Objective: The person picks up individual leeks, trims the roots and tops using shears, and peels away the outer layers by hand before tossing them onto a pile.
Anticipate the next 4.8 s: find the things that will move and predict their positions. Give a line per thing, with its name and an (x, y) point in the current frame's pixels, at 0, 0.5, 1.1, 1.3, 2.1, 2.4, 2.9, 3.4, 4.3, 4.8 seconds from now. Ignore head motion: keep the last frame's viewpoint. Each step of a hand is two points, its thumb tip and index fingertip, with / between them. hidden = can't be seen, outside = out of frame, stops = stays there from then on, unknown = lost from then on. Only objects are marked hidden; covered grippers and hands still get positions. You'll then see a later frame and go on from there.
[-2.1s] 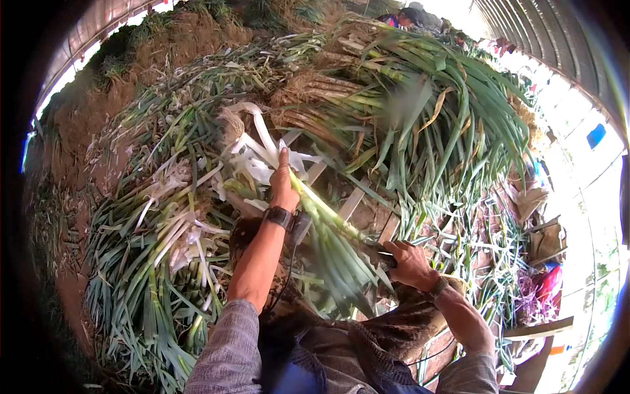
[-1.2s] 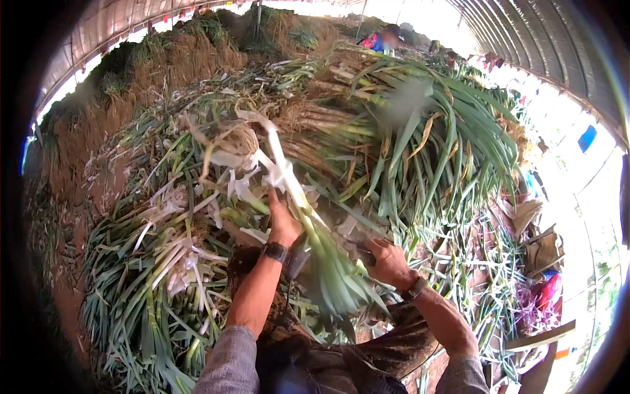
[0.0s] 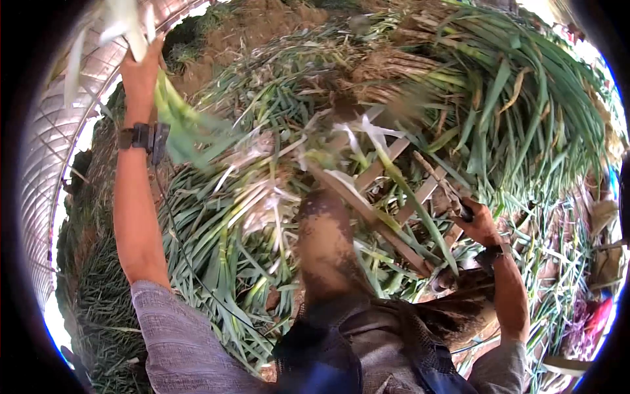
long metal tool with black handle: (445, 187) (462, 186) (509, 162) (539, 124) (572, 105) (564, 114) (546, 152) (529, 193) (571, 167) (578, 170)
armful of unpeeled leeks: (487, 39) (487, 39) (487, 39) (487, 39) (522, 59) (526, 72) (520, 76) (497, 101) (467, 173) (467, 173)
left hand: (160, 34)/(156, 49) (296, 139)/(291, 138) (450, 64)/(448, 52) (478, 44)/(476, 27) (519, 21)/(512, 14) (519, 30)/(508, 22) (512, 51)/(505, 39) (480, 103)/(476, 87) (474, 90)/(472, 85) (494, 91)/(509, 67)
right hand: (457, 215)/(457, 195) (469, 209)/(472, 198) (514, 188)/(516, 179) (541, 159)/(542, 152) (570, 121)/(572, 120) (564, 128)/(564, 138) (548, 164)/(548, 166) (535, 207)/(540, 208) (573, 195)/(575, 192) (576, 194)/(577, 196)

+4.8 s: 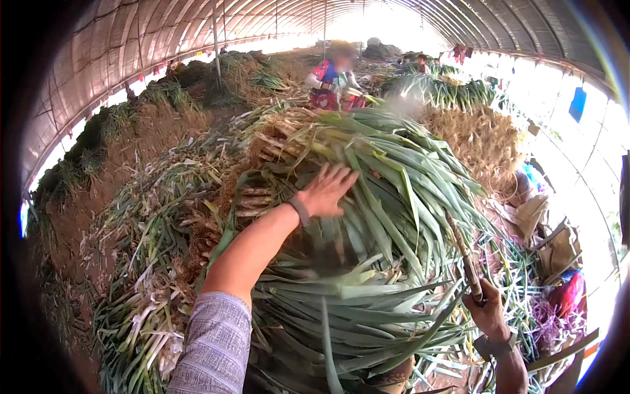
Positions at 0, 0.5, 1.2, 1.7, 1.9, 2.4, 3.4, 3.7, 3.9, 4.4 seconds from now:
long metal tool with black handle: (467, 261) (452, 268) (436, 264) (430, 268) (431, 269) (417, 282) (459, 263) (451, 240) (451, 242) (444, 294)
long leek with dirty white stalk: hidden hidden (298, 175) (298, 175) (298, 175) (298, 175) (298, 175) (310, 166) (325, 177) (305, 316)
muddy leek with dark leaves: hidden hidden (275, 219) (284, 232) (286, 256) (285, 260) hidden hidden hidden hidden
left hand: (341, 207)/(355, 169) (323, 218)/(342, 192) (316, 254)/(323, 242) (274, 199)/(263, 200) (286, 244)/(282, 244) (280, 224)/(283, 223) (309, 211)/(310, 207) (343, 224)/(345, 223) (371, 248)/(372, 250) (339, 307)/(356, 314)
right hand: (466, 292)/(468, 291) (457, 291)/(460, 299) (436, 296)/(440, 291) (431, 303)/(436, 298) (431, 299)/(438, 299) (419, 317)/(424, 307) (467, 278)/(476, 275) (471, 267)/(480, 265) (471, 268)/(479, 266) (456, 313)/(465, 311)

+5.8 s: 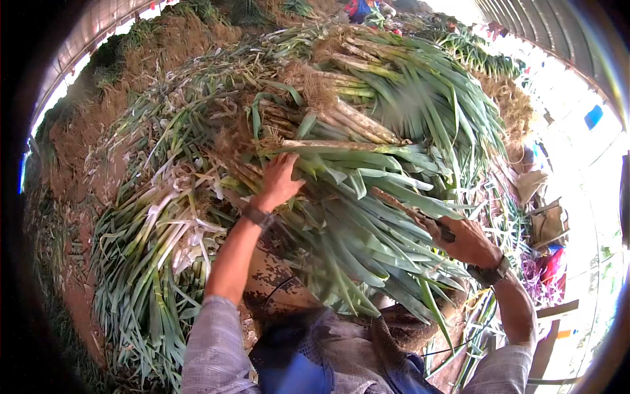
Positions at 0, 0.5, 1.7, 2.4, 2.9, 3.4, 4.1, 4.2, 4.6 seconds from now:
long metal tool with black handle: (418, 217) (469, 179) (379, 248) (386, 216) (376, 226) (373, 222) (383, 228) stops
armful of unpeeled leeks: (335, 212) (345, 227) (336, 226) stops
thick leek with pale green neck: hidden hidden (315, 199) (315, 199) (314, 199) (305, 200) (273, 194) (274, 192) (279, 186)
left hand: (301, 171)/(294, 149) (369, 211)/(369, 209) (262, 157)/(262, 159) (290, 162)/(272, 176) (282, 161)/(270, 172) (284, 164)/(275, 171) (236, 142)/(241, 140) (237, 140)/(239, 138) (242, 140)/(242, 139)
right hand: (434, 230)/(442, 226) (475, 212)/(478, 201) (407, 253)/(409, 247) (417, 231)/(417, 225) (408, 237)/(404, 230) (402, 237)/(399, 227) (415, 242)/(410, 232) (413, 242)/(409, 232) (404, 243)/(403, 227)

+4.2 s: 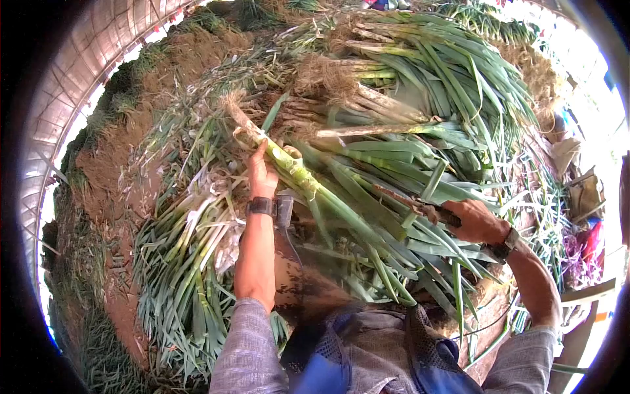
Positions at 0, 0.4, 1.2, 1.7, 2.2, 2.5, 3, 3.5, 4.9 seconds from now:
long metal tool with black handle: (420, 208) (416, 206) (410, 208) (410, 214) (409, 197) (413, 206) (444, 198) (454, 200) (416, 219)
thick leek with pale green neck: (305, 181) (309, 175) (299, 176) (282, 173) (274, 160) (286, 167) (314, 146) (324, 137) (351, 178)
left hand: (264, 137)/(266, 135) (268, 137)/(270, 136) (253, 132)/(278, 129) (221, 133)/(236, 128) (195, 122)/(205, 118) (207, 117)/(215, 113) (238, 114)/(252, 114) (251, 113)/(252, 114) (291, 135)/(309, 133)
right hand: (450, 220)/(445, 210) (442, 222)/(439, 205) (440, 220)/(440, 209) (441, 222)/(437, 210) (439, 219)/(437, 197) (444, 225)/(443, 203) (468, 219)/(464, 201) (470, 224)/(468, 207) (451, 234)/(446, 218)

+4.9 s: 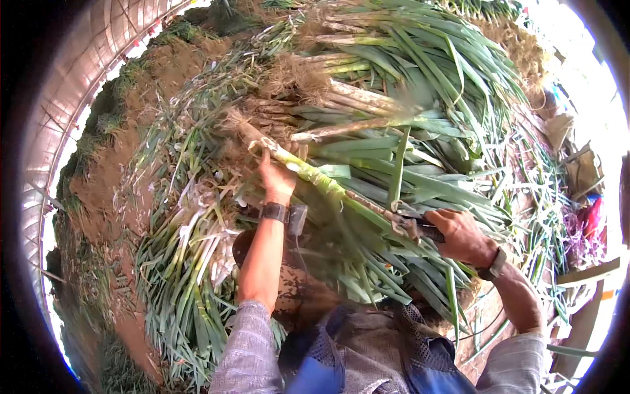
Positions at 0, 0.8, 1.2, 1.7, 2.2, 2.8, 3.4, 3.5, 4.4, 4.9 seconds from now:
long metal tool with black handle: (399, 220) (352, 191) (376, 211) (359, 201) (361, 196) (367, 199) (357, 188) (353, 188) (296, 159) (340, 165)
left hand: (263, 144)/(282, 139) (275, 150)/(288, 151) (284, 160)/(289, 163) (284, 161)/(286, 169) (293, 159)/(287, 165) (296, 167)/(298, 179) (304, 176)/(298, 175) (301, 175)/(297, 172) (302, 167)/(303, 169) (301, 166)/(302, 168)
right hand: (438, 233)/(431, 217) (392, 203)/(389, 192) (415, 225)/(410, 214) (397, 214)/(392, 202) (400, 207)/(394, 196) (406, 207)/(400, 199) (396, 197)/(392, 189) (392, 197)/(388, 189) (312, 167)/(317, 155) (364, 172)/(361, 164)

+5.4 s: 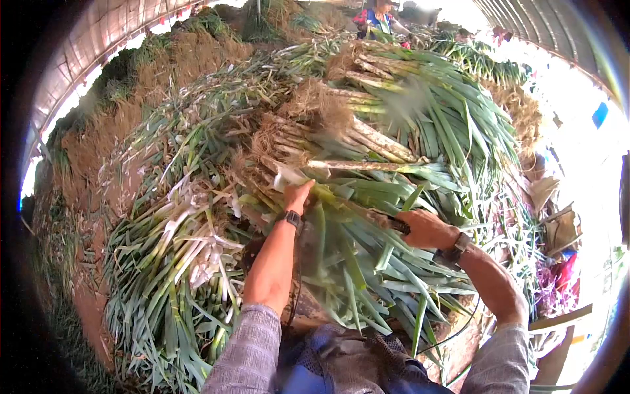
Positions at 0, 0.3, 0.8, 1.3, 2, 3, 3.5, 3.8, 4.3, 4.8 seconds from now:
long metal tool with black handle: (379, 218) (366, 215) (361, 211) (365, 207) (395, 237) (350, 183) (326, 183) (321, 201) (370, 232) (355, 226)
thick leek with pale green neck: (330, 198) (328, 199) (324, 199) (330, 188) (347, 242) (324, 223) (321, 227) (329, 232) (367, 245) (347, 223)
white outer leek peel: hidden hidden hidden hidden hidden (279, 152) (277, 168) (278, 165) (230, 144) hidden
left hand: (312, 177)/(306, 184) (318, 183)/(314, 186) (304, 179)/(298, 179) (305, 164)/(309, 169) (331, 185)/(332, 187) (296, 165)/(296, 165) (293, 168)/(287, 163) (294, 166)/(291, 163) (217, 139)/(216, 145) (292, 161)/(314, 168)
right hand: (406, 230)/(403, 224) (399, 231)/(393, 222) (387, 225)/(384, 214) (388, 221)/(382, 211) (419, 249)/(415, 237) (374, 200)/(368, 184) (337, 211)/(342, 198) (325, 232)/(330, 212) (391, 268)/(385, 252) (375, 247)/(382, 233)

